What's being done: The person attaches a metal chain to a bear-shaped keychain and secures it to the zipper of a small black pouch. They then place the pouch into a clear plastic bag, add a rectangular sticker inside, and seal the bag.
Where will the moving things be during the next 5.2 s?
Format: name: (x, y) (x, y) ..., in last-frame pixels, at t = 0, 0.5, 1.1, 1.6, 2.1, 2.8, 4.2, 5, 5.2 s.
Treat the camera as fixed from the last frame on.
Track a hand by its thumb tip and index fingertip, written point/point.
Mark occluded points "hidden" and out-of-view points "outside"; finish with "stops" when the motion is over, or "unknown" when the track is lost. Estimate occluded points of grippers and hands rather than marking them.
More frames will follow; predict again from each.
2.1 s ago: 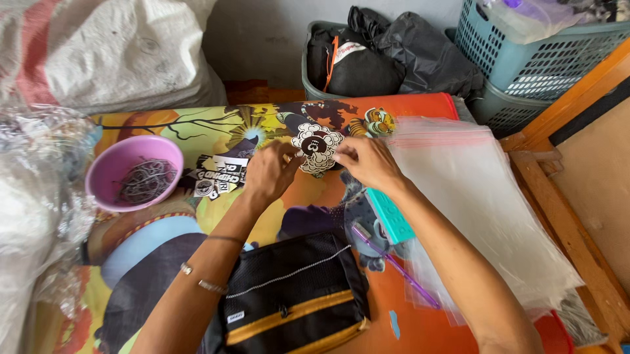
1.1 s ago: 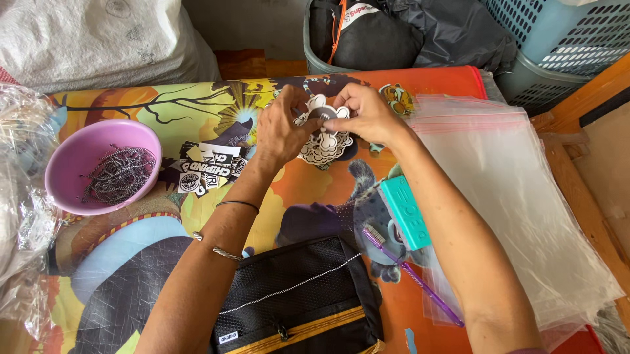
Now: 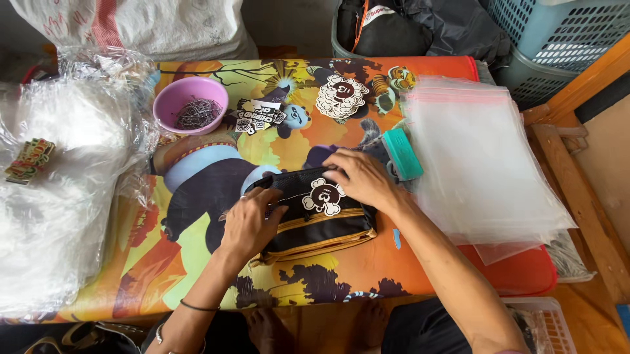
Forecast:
metal ball chain: (293, 197) (301, 190) (302, 178) (301, 224) (313, 220) (336, 248) (333, 214) (346, 222) (349, 222)
left hand: (283, 209)/(281, 197) (269, 197)/(262, 195) (258, 180)/(253, 176) (294, 192)/(301, 189) (263, 193)/(271, 184) (334, 243)/(340, 246) (305, 225)/(310, 222) (306, 220)/(314, 193) (304, 221)/(306, 195)
right hand: (326, 173)/(326, 169) (347, 170)/(346, 168) (345, 158)/(343, 156) (318, 258)/(312, 256) (357, 222)/(354, 219) (335, 240)/(333, 238) (368, 209)/(365, 207) (349, 222)/(345, 221) (351, 222)/(348, 222)

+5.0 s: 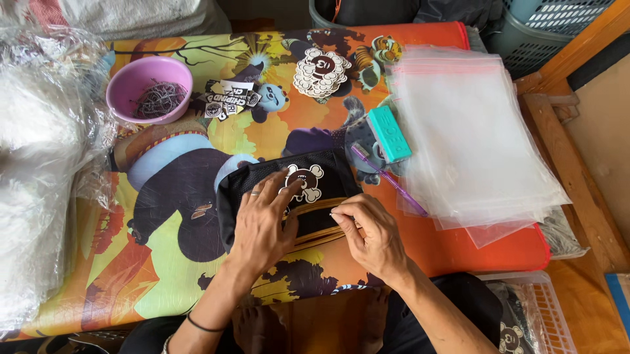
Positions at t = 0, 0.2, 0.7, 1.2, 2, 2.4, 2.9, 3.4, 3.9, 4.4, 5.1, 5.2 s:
bear-shaped skull and crossbones tag: (302, 183) (304, 184) (331, 210) (332, 215) (331, 214) (334, 215) (340, 214) (335, 222) (343, 218) stops
metal ball chain: (334, 214) (338, 215) (336, 222) (324, 223) (320, 226) (323, 229) (330, 227) (327, 230) (325, 238) (331, 237) (327, 231) (327, 233)
left hand: (292, 213)/(300, 183) (292, 212)/(294, 184) (316, 223)/(315, 225) (322, 234)/(323, 226) (322, 236)/(321, 225) (323, 238)/(321, 229) (318, 255)/(329, 224) (318, 237)/(326, 231) (329, 244)/(335, 229) (328, 244)/(334, 236) (323, 243)/(310, 228) (324, 242)/(311, 226)
right hand: (337, 214)/(333, 213) (340, 214)/(337, 214) (342, 222)/(341, 218) (331, 224)/(329, 219) (327, 227)/(323, 222) (326, 231)/(327, 232) (332, 237)/(346, 206) (329, 240)/(346, 216) (337, 247)/(343, 228) (337, 248)/(343, 225) (335, 233)/(335, 230) (335, 234)/(335, 231)

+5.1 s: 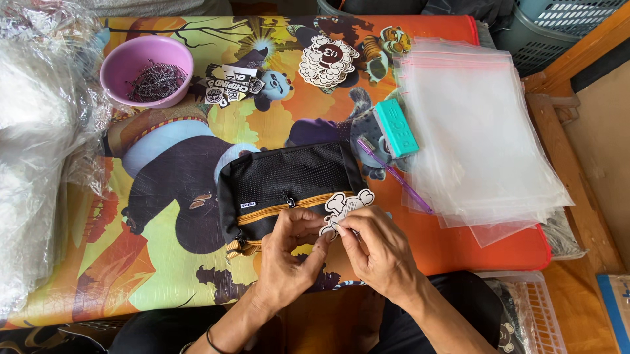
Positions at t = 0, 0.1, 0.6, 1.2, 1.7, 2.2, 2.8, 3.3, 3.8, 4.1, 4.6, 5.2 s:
bear-shaped skull and crossbones tag: (345, 211) (345, 212) (345, 213) (347, 215) (346, 212) (347, 215) (336, 217) (341, 204) (339, 211) (333, 214) (334, 236) (348, 258)
metal ball chain: (334, 225) (335, 227) (335, 227) (334, 227) (333, 224) (333, 227) (325, 226) (317, 214) (323, 211) (319, 211) (339, 232) (348, 231)
left hand: (329, 238)/(315, 222) (329, 237)/(317, 220) (327, 241)/(320, 225) (329, 240)/(324, 223) (324, 242)/(323, 222) (329, 235)/(335, 227) (312, 224)/(312, 229) (318, 237)/(333, 226) (330, 236)/(323, 216) (320, 227)/(323, 220) (336, 241)/(340, 237) (345, 249)/(349, 250)
right hand: (342, 228)/(343, 225) (342, 229)/(342, 226) (341, 230)/(341, 227) (342, 231)/(340, 228) (334, 230)/(340, 218) (339, 234)/(344, 219) (333, 235)/(345, 211) (337, 229)/(335, 218) (330, 233)/(342, 224) (321, 245)/(332, 227) (342, 227)/(349, 208) (354, 218)/(363, 194)

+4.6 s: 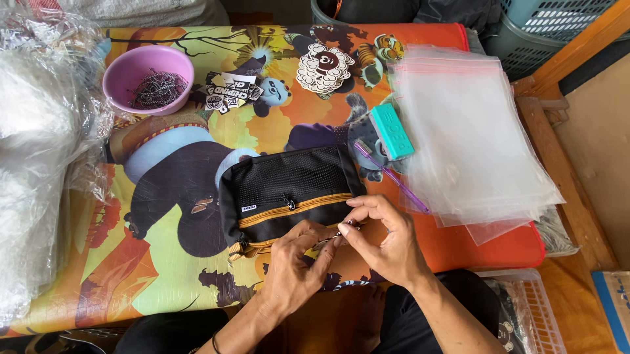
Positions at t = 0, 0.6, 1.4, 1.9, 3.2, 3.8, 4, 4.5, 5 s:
bear-shaped skull and crossbones tag: (335, 236) (350, 257) (335, 252) (327, 237) (327, 225) (306, 196) (309, 198) (319, 206) (311, 231)
metal ball chain: (340, 232) (348, 230) (344, 252) (333, 235) (330, 227) (340, 226) (337, 234) (330, 227) (336, 232)
left hand: (337, 240)/(341, 237) (346, 248)/(350, 249) (332, 239)/(334, 245) (326, 233)/(329, 234) (326, 239)/(328, 222) (295, 219)/(312, 203) (296, 219)/(307, 205) (315, 245)/(325, 220) (313, 230)/(305, 223)
right hand: (343, 227)/(349, 208) (354, 218)/(362, 194) (350, 265)/(351, 233) (347, 245)/(343, 246) (334, 234)/(343, 205) (357, 240)/(363, 194) (354, 257)/(352, 209) (327, 235)/(315, 220) (340, 234)/(340, 243)

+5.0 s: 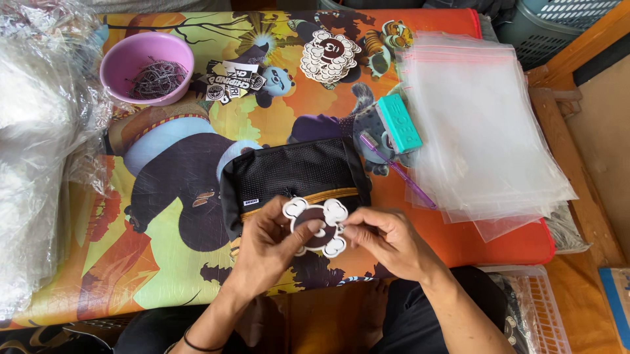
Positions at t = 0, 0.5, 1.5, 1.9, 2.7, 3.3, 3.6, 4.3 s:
bear-shaped skull and crossbones tag: (315, 227) (322, 257) (314, 239) (303, 216) (281, 198) (266, 189) (253, 232) (242, 206)
metal ball chain: (341, 228) (336, 236) (297, 201) (275, 176) (245, 170) (223, 172) (240, 181) (209, 173)
teal rectangular brush: (399, 123) (399, 123) (399, 123) (395, 119) (302, 191) (317, 221) (268, 233) (291, 268)
left hand: (317, 226)/(309, 219) (332, 250)/(329, 248) (303, 214)/(309, 215) (281, 197)/(294, 201) (258, 185)/(277, 178) (242, 182)/(249, 183) (264, 202)/(273, 201) (241, 188)/(248, 185)
right hand: (345, 231)/(345, 240) (344, 230)/(342, 234) (378, 180)/(385, 171) (392, 136)/(409, 117) (318, 219)/(310, 190) (344, 244)/(343, 209) (282, 254)/(288, 224) (312, 289)/(307, 257)

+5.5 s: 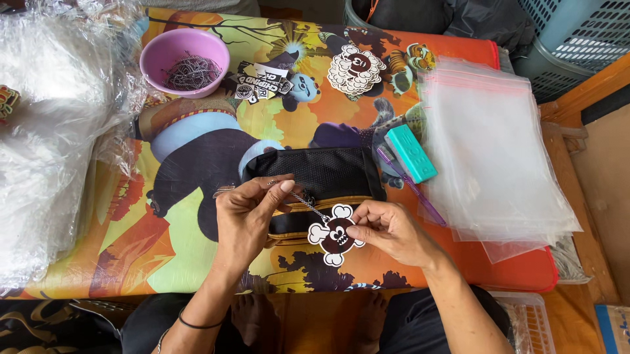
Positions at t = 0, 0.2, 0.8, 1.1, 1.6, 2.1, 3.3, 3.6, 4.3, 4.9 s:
bear-shaped skull and crossbones tag: (337, 235) (346, 237) (347, 249) (346, 246) (354, 237) (356, 243) (349, 254) stops
metal ball chain: (305, 202) (319, 210) (331, 212) (329, 211) (336, 189) (330, 191) (328, 209) (327, 208) (331, 200) (328, 201)
left hand: (292, 184)/(295, 182) (307, 193)/(307, 191) (327, 202)/(329, 198) (326, 202)/(326, 197) (305, 187)/(312, 180) (307, 198)/(307, 196) (306, 209)/(308, 198) (305, 211)/(317, 203) (302, 202)/(313, 199) (306, 203)/(315, 198)
right hand: (350, 230)/(350, 229) (358, 231)/(359, 231) (332, 216)/(329, 214) (332, 218)/(329, 219) (344, 197)/(342, 198) (339, 200)/(338, 200) (333, 216)/(334, 219) (335, 214)/(335, 215) (337, 207)/(338, 207) (336, 209)/(336, 208)

